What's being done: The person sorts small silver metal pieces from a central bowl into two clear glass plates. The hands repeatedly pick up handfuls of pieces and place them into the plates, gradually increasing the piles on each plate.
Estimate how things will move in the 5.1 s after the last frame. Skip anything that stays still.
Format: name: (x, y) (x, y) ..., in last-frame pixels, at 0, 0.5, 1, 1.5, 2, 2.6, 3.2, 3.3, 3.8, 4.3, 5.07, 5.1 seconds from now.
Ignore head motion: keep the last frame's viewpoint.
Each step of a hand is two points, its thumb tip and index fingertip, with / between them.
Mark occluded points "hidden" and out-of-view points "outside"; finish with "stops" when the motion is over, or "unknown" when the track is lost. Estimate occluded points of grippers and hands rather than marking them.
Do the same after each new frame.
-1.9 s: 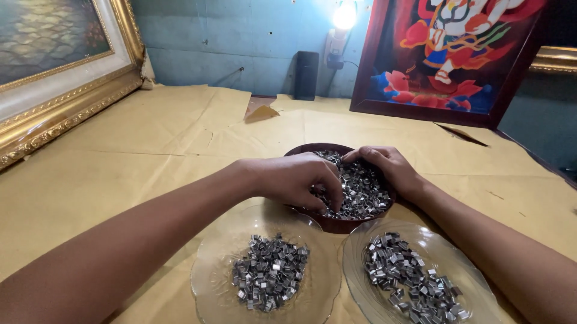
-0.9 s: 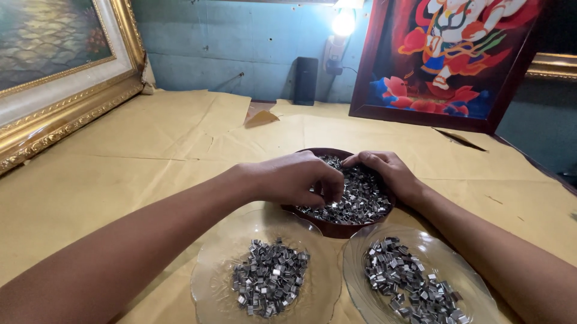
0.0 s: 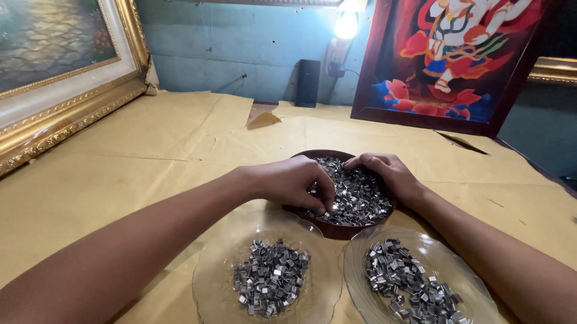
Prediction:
left hand: (325, 216)/(327, 211) (327, 217)/(329, 216) (329, 204)/(333, 204) (329, 213)/(340, 213) (334, 212)/(335, 210) (327, 204)/(336, 197) (322, 223)/(330, 217) (330, 209)/(334, 206) (326, 206)/(331, 205) (333, 197)/(335, 194) (365, 202)/(363, 201) (361, 201)/(360, 201)

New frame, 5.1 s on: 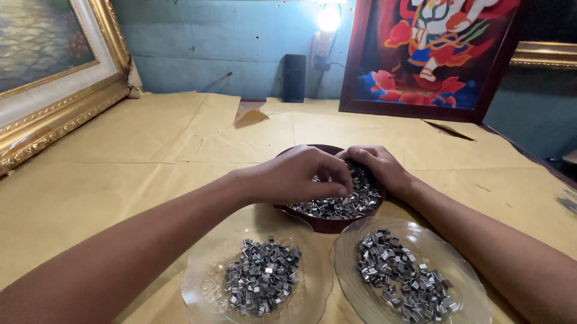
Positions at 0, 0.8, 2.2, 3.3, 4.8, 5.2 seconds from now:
left hand: (350, 193)/(349, 193) (323, 194)/(327, 182) (343, 197)/(343, 177) (316, 191)/(318, 187) (324, 205)/(320, 199) (327, 185)/(329, 178)

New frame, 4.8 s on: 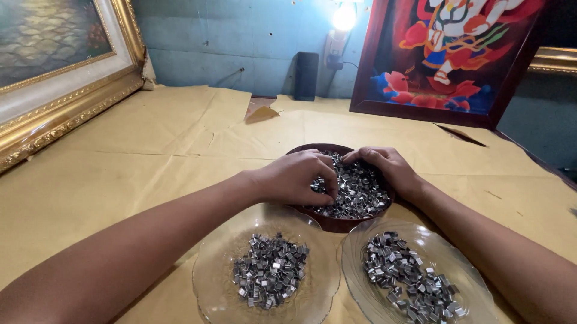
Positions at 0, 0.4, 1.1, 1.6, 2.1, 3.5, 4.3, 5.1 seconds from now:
small silver metal piece: hidden (339, 180) (344, 188) (386, 216) hidden hidden hidden hidden
left hand: (332, 203)/(328, 197) (336, 184)/(338, 177) (340, 195)/(348, 179) (389, 205)/(401, 195) (334, 203)/(336, 199) (344, 203)/(346, 198) (325, 197)/(327, 194) (318, 192)/(322, 192)

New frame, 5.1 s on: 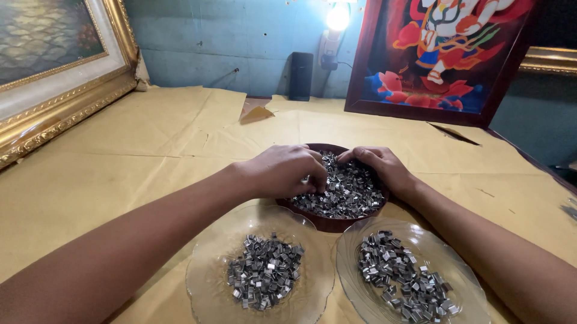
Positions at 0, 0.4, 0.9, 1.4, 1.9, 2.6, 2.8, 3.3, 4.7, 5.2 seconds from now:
left hand: (314, 192)/(318, 192) (313, 193)/(316, 191) (311, 199)/(313, 198) (318, 193)/(320, 191) (316, 193)/(324, 189) (328, 192)/(327, 191) (302, 233)/(310, 226) (311, 201)/(316, 200) (326, 203)/(337, 199) (324, 227)/(328, 228)

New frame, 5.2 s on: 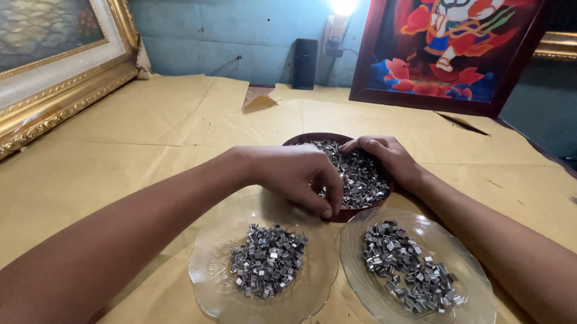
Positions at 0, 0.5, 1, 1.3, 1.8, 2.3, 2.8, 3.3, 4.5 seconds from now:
scalloped clear glass plate: (264, 256) (252, 268) (248, 274) (248, 274) (247, 274) (262, 266) (270, 249) stops
left hand: (331, 216)/(335, 217) (315, 224)/(332, 220) (318, 230)/(323, 228) (315, 232)/(320, 228) (353, 224)/(358, 224) (320, 230)/(319, 227) (316, 201)/(314, 189) (319, 204)/(318, 179) (325, 183)/(332, 182)

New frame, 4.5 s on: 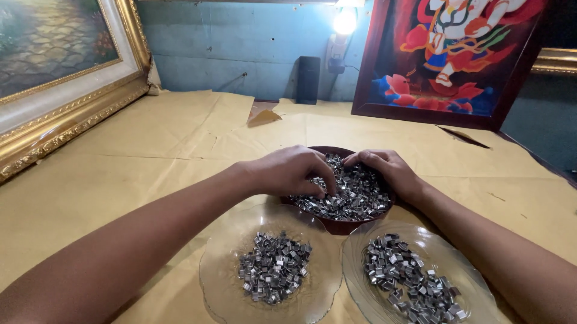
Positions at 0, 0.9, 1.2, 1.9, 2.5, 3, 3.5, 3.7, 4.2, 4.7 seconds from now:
left hand: (327, 195)/(334, 195) (332, 186)/(336, 183) (330, 197)/(338, 186) (336, 206)/(346, 194) (321, 222)/(327, 220) (323, 198)/(332, 196) (325, 197)/(324, 193) (339, 181)/(336, 180) (319, 211)/(336, 197) (335, 202)/(339, 197)

